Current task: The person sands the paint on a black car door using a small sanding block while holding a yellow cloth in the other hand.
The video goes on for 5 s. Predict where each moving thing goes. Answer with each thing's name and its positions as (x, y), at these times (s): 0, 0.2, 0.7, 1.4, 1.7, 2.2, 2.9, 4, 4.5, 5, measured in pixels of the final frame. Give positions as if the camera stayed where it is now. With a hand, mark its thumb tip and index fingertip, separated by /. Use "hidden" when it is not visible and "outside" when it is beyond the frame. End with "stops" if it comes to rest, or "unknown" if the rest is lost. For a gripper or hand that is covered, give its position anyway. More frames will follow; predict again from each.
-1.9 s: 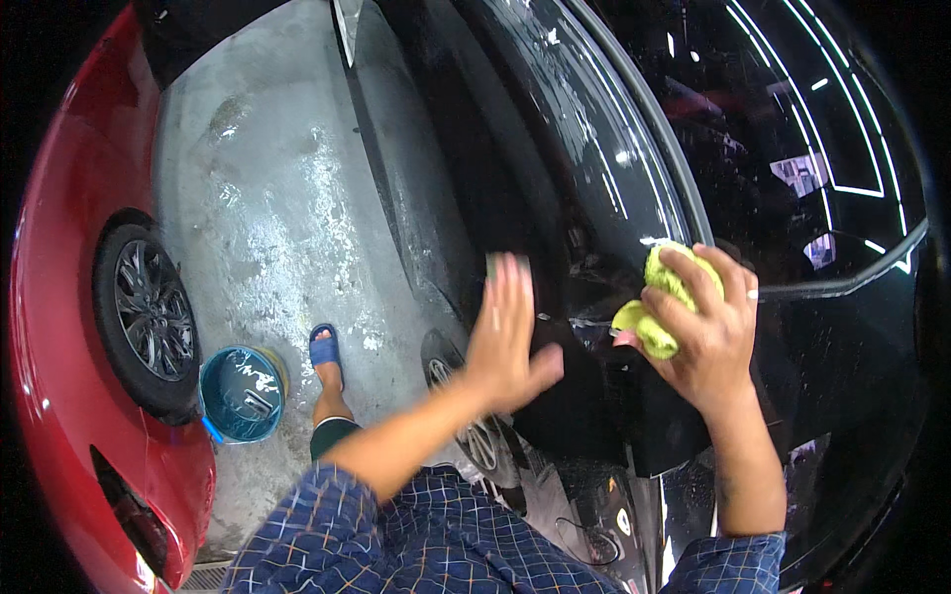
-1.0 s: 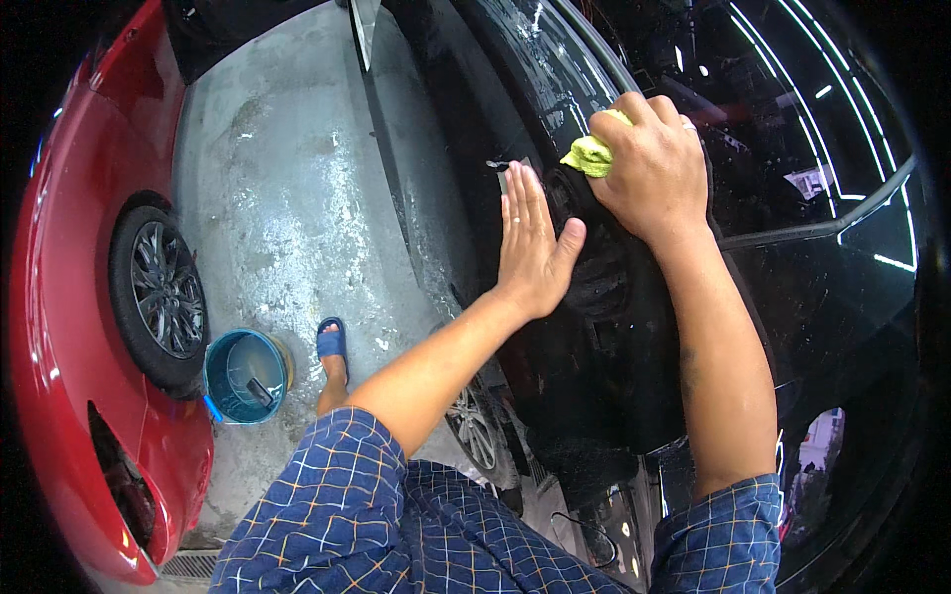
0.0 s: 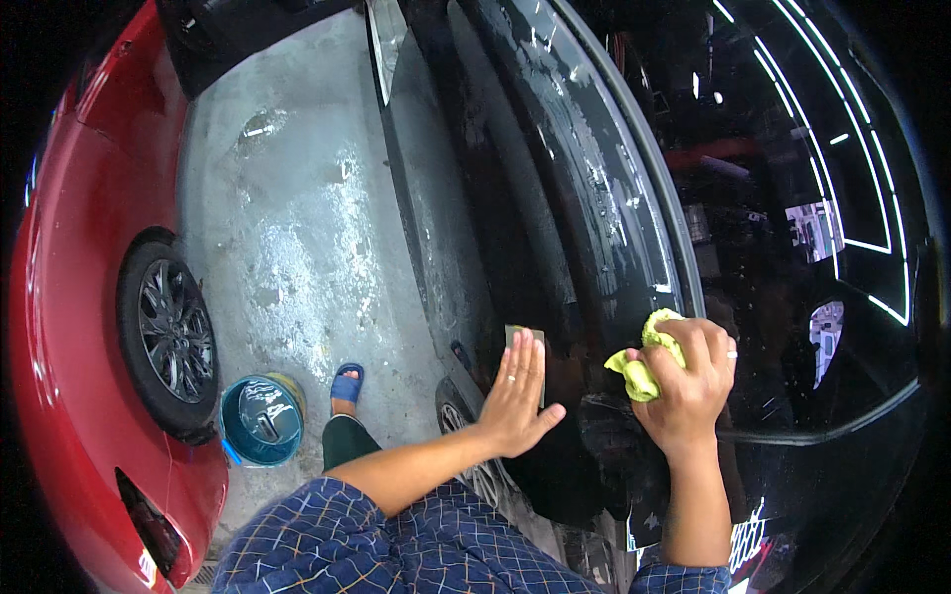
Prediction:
yellow cloth: (646, 359) (644, 349) (649, 350) (649, 341) (645, 355) (648, 359) (596, 103) (589, 103) (596, 108) (597, 109)
small gray sanding block: (525, 342) (517, 326) (498, 287) (473, 239) (473, 193) (489, 186) (476, 102) (485, 173) (475, 180) (466, 121)
left hand: (558, 361)/(532, 302) (474, 146)/(441, 128) (473, 160)/(444, 139) (516, 283)/(477, 240) (518, 242)/(474, 196) (544, 243)/(501, 186) (529, 133)/(491, 104) (531, 209)/(494, 156) (520, 212)/(483, 157) (505, 147)/(471, 107)
right hand: (638, 359)/(656, 358) (628, 348)/(645, 344) (637, 347)/(654, 346) (641, 335)/(656, 333) (609, 368)/(650, 350) (629, 360)/(645, 355) (593, 109)/(603, 96) (581, 103)/(593, 93) stops

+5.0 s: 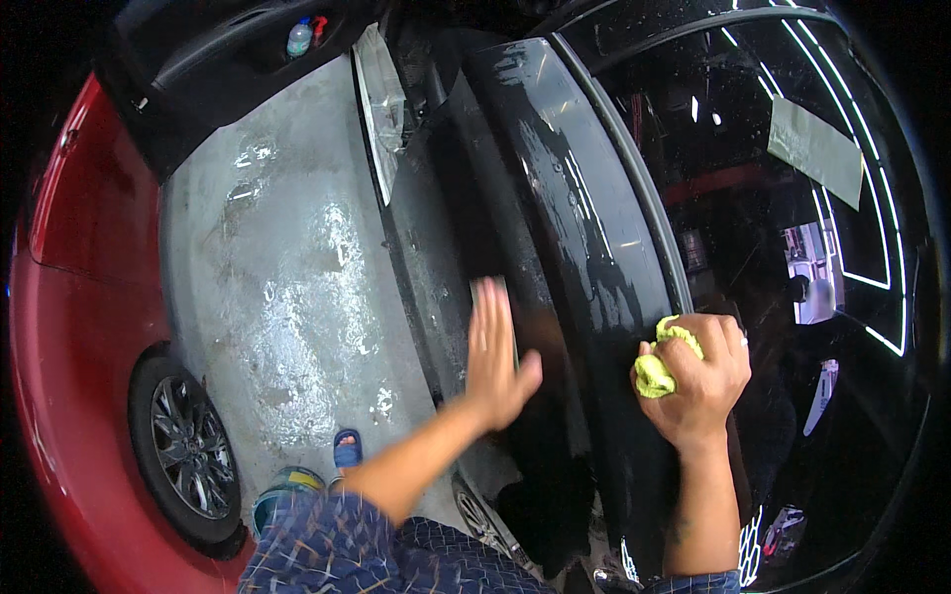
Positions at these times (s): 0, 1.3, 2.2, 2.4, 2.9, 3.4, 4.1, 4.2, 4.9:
yellow cloth: (660, 364) (638, 350) (664, 360) (654, 348) (634, 319) (651, 473) outside stops
small gray sanding block: (487, 293) (397, 56) (429, 183) (441, 213) (479, 301) (519, 397) (583, 533) (577, 510) (571, 450)
left hand: (535, 330)/(490, 270) (456, 99)/(450, 88) (493, 246)/(452, 202) (458, 210)/(427, 177) (456, 179)/(432, 153) (564, 428)/(532, 374) (603, 540)/(585, 507) (605, 528)/(585, 485) (593, 469)/(565, 424)
right hand: (645, 349)/(667, 352) (627, 341)/(651, 347) (644, 343)/(665, 346) (636, 330)/(657, 334) (623, 319)/(633, 307) (660, 474)/(677, 459) outside outside outside

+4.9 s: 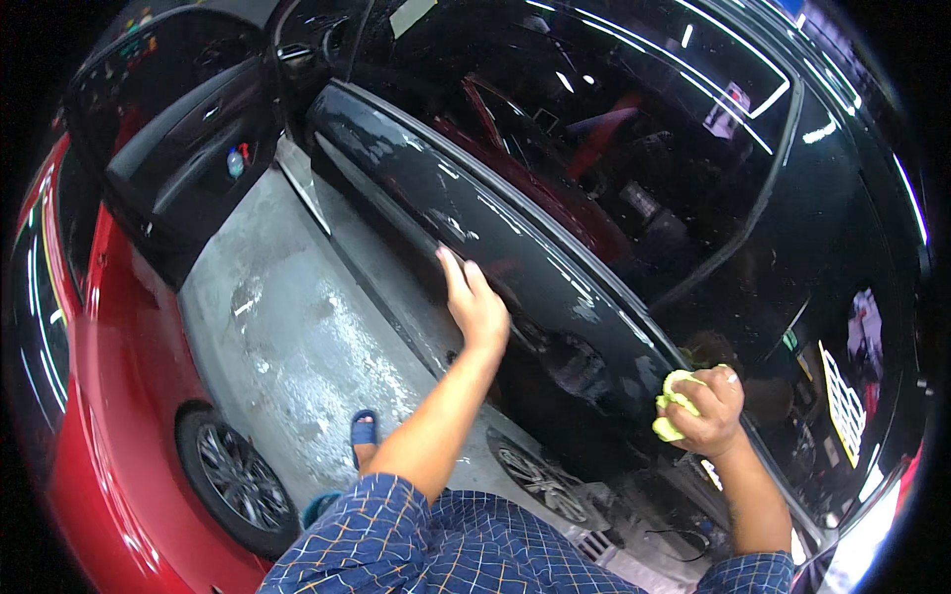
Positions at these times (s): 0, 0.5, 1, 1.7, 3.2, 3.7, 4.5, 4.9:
yellow cloth: (675, 405) (520, 392) (407, 330) (522, 231) (601, 364) (599, 358) (601, 363) (610, 375)
small gray sanding block: (450, 258) (461, 343) (460, 366) (403, 414) hidden (610, 428) (627, 433) (629, 430)
left hand: (469, 260)/(443, 248) (451, 324)/(475, 335) (419, 306)/(474, 330) (523, 255)/(597, 235) (620, 375)/(620, 359) (620, 369)/(619, 355) (621, 371)/(621, 358) (625, 380)/(627, 366)
right hand: (664, 415)/(675, 409) (497, 383)/(524, 385) (458, 366)/(469, 369) (421, 408)/(452, 438) (579, 402)/(604, 434) (604, 410)/(627, 439) (617, 407)/(637, 442) (628, 416)/(648, 455)

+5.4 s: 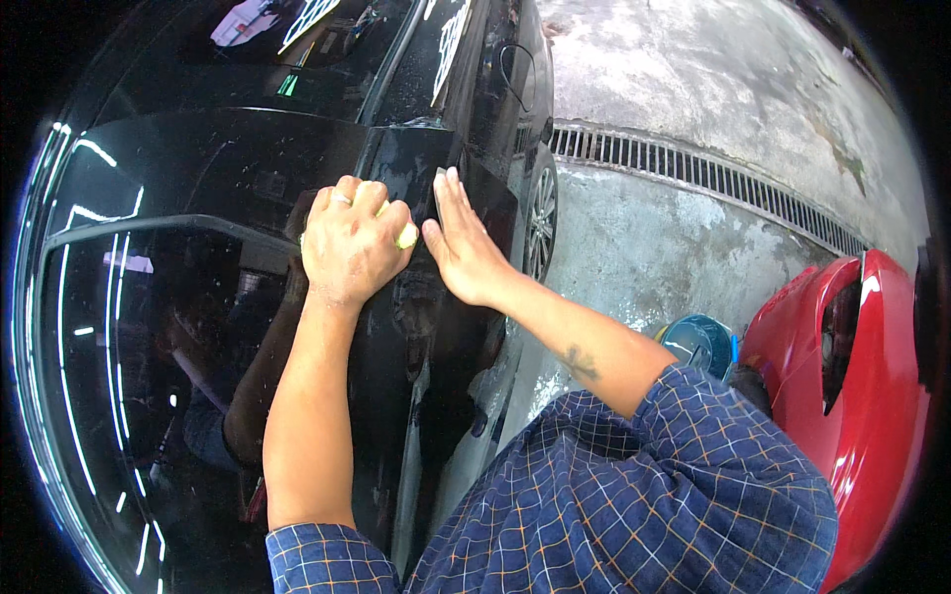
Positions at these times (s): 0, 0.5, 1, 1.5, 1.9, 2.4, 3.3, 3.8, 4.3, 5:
yellow cloth: (406, 235) (412, 221) (406, 210) (409, 235) (402, 269) (371, 286) (389, 268) (391, 252) (381, 242) (397, 226)
small gray sanding block: (444, 183) (467, 198) (487, 211) (504, 223) (511, 202) (454, 168) (461, 189) (481, 179) (483, 297) (477, 214)
left hand: (406, 214)/(389, 221) (408, 201)/(395, 208) (405, 187)/(392, 196) (411, 207)/(401, 218) (399, 236)/(393, 242) (374, 261)/(371, 265) (394, 237)/(385, 245) (401, 226)/(387, 237) (394, 220)/(376, 228) (407, 210)/(388, 215)
right hand: (426, 211)/(447, 159) (466, 130)/(481, 107) (428, 220)/(445, 172) (499, 261)/(493, 220) (512, 243)/(493, 206) (466, 235)/(445, 191) (441, 208)/(457, 172) (462, 206)/(478, 174) (462, 320)/(482, 281) (453, 240)/(471, 204)

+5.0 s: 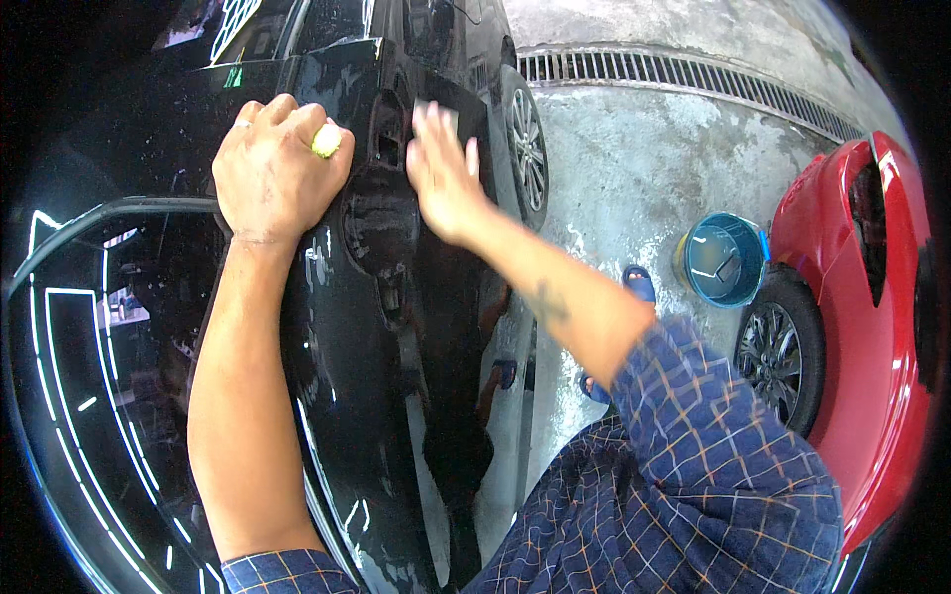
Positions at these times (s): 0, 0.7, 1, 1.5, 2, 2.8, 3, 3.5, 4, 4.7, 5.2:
yellow cloth: (325, 140) (326, 158) (325, 161) (332, 170) (324, 190) (329, 179) (326, 179) (323, 172) (316, 136) (326, 148) (322, 162)
small gray sanding block: (435, 120) (426, 182) (426, 177) (414, 84) (441, 135) (418, 69) (412, 101) (460, 120) (473, 127) (473, 106) (456, 180)
left hand: (334, 116)/(311, 130) (327, 136)/(306, 149) (324, 139)/(305, 155) (329, 142)/(316, 152) (319, 161)/(313, 159) (325, 149)/(315, 150) (324, 147)/(313, 149) (326, 140)/(308, 156) (328, 118)/(301, 131) (332, 127)/(308, 143) (324, 132)/(306, 144)
right hand: (412, 156)/(426, 114) (403, 207)/(410, 158) (400, 207)/(408, 154) (424, 164)/(402, 108) (448, 188)/(410, 139) (391, 114)/(407, 74) (386, 125)/(399, 84) (428, 168)/(443, 122) (449, 170)/(464, 128) (459, 166)/(467, 112) (471, 143)/(474, 106)

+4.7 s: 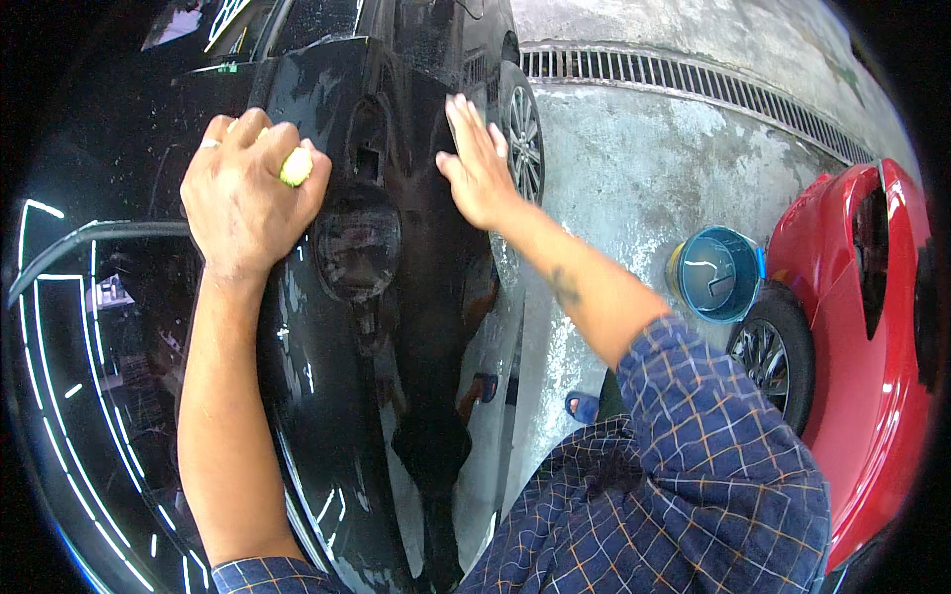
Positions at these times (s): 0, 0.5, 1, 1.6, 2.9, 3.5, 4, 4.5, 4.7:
yellow cloth: (296, 166) (287, 186) (282, 170) (302, 138) (293, 166) (290, 172) (296, 172) (296, 184) (287, 217)
small gray sanding block: (461, 111) (438, 192) (415, 290) (399, 291) hidden hidden (473, 89) (419, 74) (468, 109)
left hand: (302, 143)/(276, 162) (291, 152)/(271, 167) (299, 144)/(272, 163) (304, 131)/(280, 135) (300, 137)/(276, 157) (303, 141)/(278, 160) (303, 142)/(282, 161) (301, 151)/(282, 169) (291, 178)/(276, 187)
right hand: (443, 175)/(454, 118) (455, 152)/(461, 111) (400, 354)/(400, 292) (379, 364)/(392, 298) (435, 233)/(452, 180) (442, 208)/(462, 158) (454, 123)/(469, 87) (432, 136)/(411, 89) (477, 160)/(440, 120)

